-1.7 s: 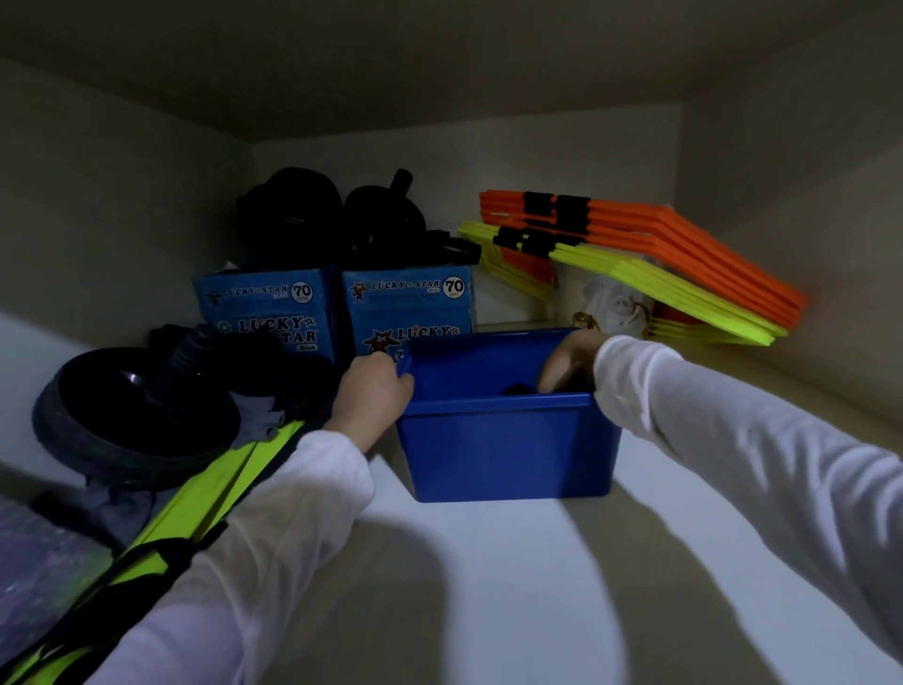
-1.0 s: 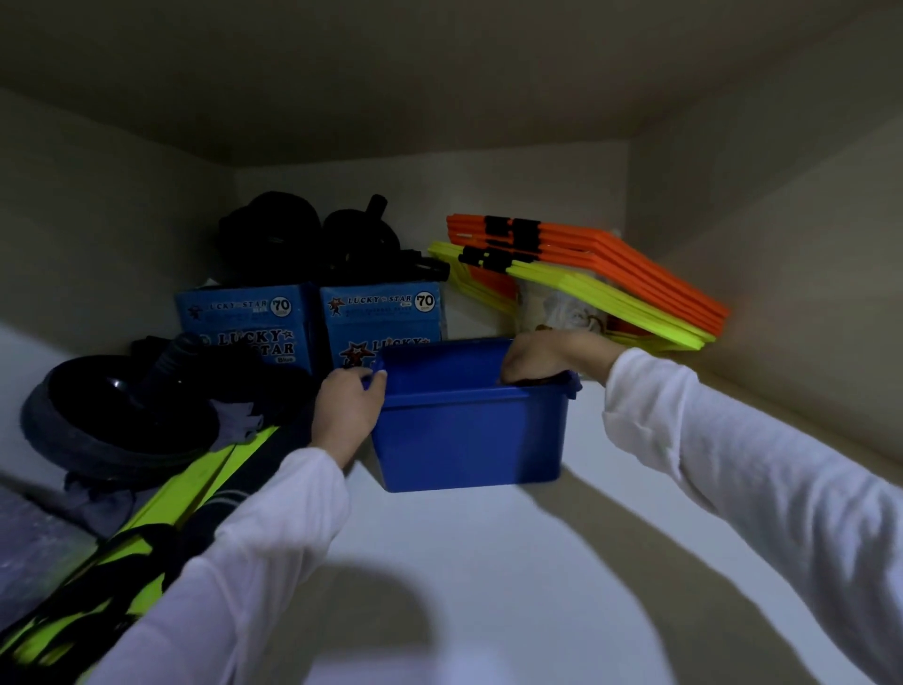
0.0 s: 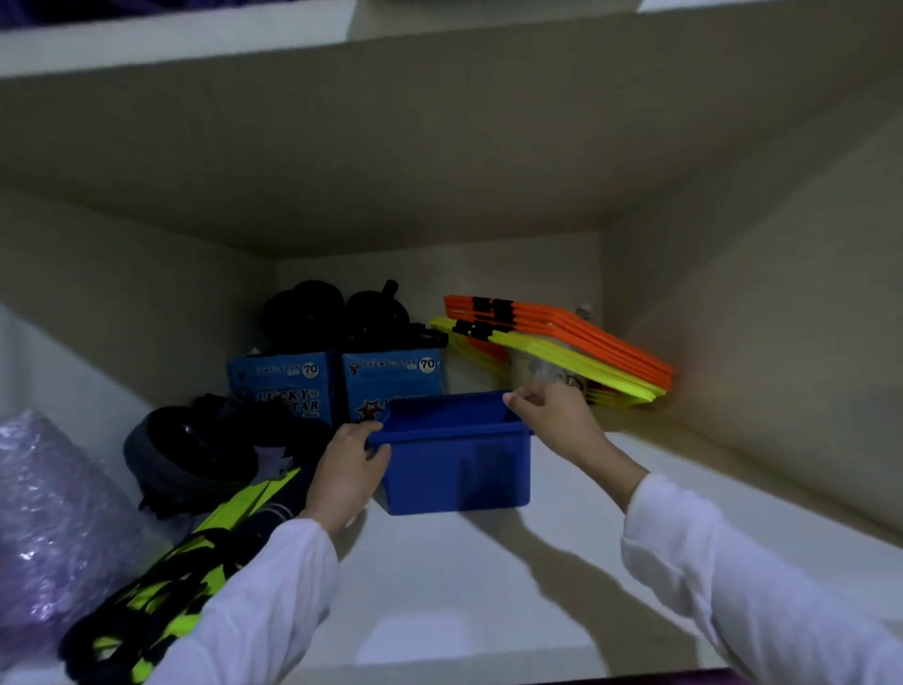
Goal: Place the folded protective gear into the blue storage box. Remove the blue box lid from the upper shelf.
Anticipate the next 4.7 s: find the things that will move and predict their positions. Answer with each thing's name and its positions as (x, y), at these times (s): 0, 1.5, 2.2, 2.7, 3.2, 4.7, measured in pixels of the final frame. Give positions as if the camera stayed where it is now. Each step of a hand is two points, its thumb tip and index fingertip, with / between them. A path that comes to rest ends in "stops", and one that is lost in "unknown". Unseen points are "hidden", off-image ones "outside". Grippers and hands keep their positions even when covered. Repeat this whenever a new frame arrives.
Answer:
blue box lid with handle: hidden outside outside outside hidden (493, 316)
left hand: (386, 438)/(378, 416) outside outside outside unknown
right hand: (505, 389)/(505, 400) outside outside outside unknown

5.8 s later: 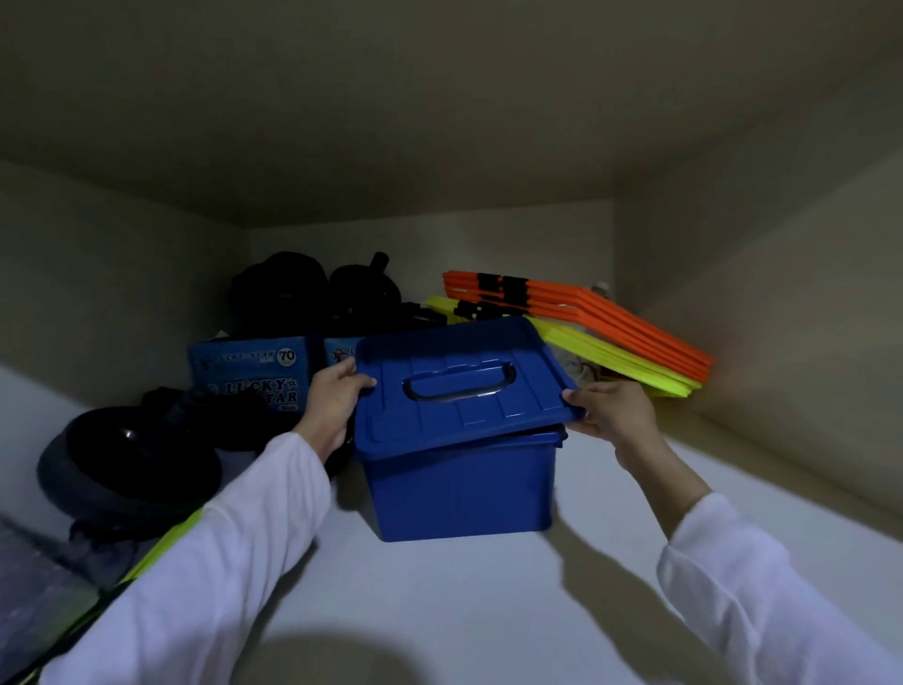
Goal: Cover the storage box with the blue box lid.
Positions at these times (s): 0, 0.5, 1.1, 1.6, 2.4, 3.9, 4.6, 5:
blue box lid with handle: (460, 384) (451, 385) (451, 412) (457, 415) stops
left hand: (373, 383)/(364, 361) (362, 390)/(365, 362) (365, 416)/(382, 400) (371, 416)/(391, 408) (378, 415)/(364, 414) (377, 419)/(372, 418) (378, 421)/(372, 422) (378, 418)/(362, 418)
right hand: (561, 396)/(564, 399) (549, 391)/(548, 390) (549, 412)/(553, 423) (547, 412)/(555, 426) (544, 416)/(547, 414) (546, 396)/(537, 411) (535, 401)/(532, 411) (527, 410)/(528, 410)

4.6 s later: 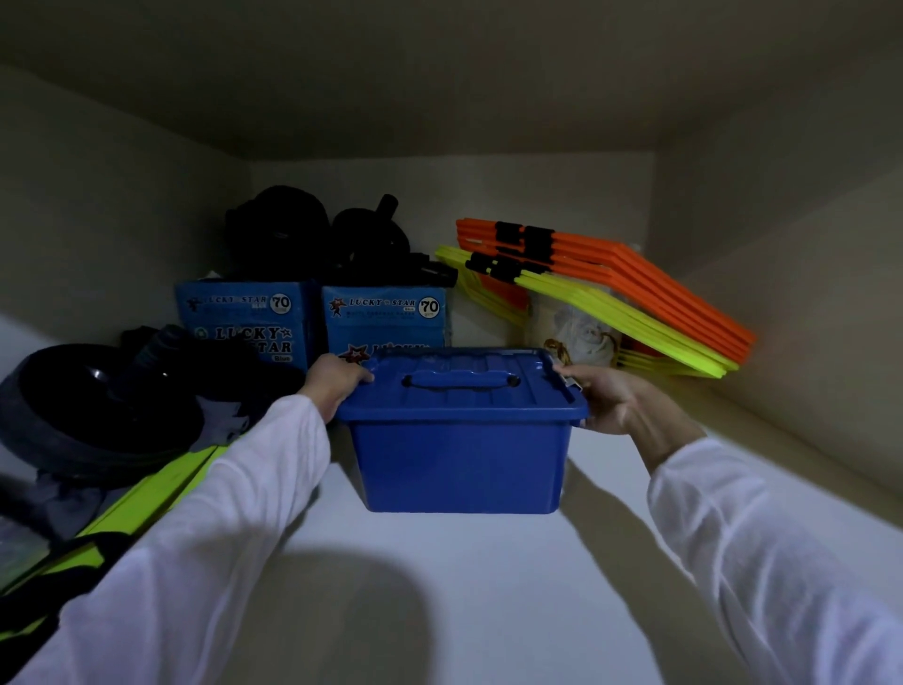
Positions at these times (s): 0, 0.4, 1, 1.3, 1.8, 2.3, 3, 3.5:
blue box lid with handle: (460, 384) (460, 381) (462, 383) (463, 382) (461, 383) (460, 384) (465, 388) (481, 402)
blue plastic storage box: (461, 449) (460, 449) (462, 449) (462, 449) (463, 450) (462, 450) (464, 457) (481, 483)
left hand: (372, 380)/(365, 380) (372, 376)/(356, 375) (370, 375)/(351, 380) (362, 367)/(355, 371) (367, 370)/(366, 378) (374, 383)/(372, 391) (373, 387)/(370, 390) (379, 401)/(374, 396)
right hand: (550, 370)/(546, 381) (540, 380)/(541, 380) (540, 378)/(541, 380) (538, 380)/(541, 382) (539, 380)/(542, 382) (537, 379)/(537, 381) (542, 384)/(545, 387) (570, 399)/(572, 398)

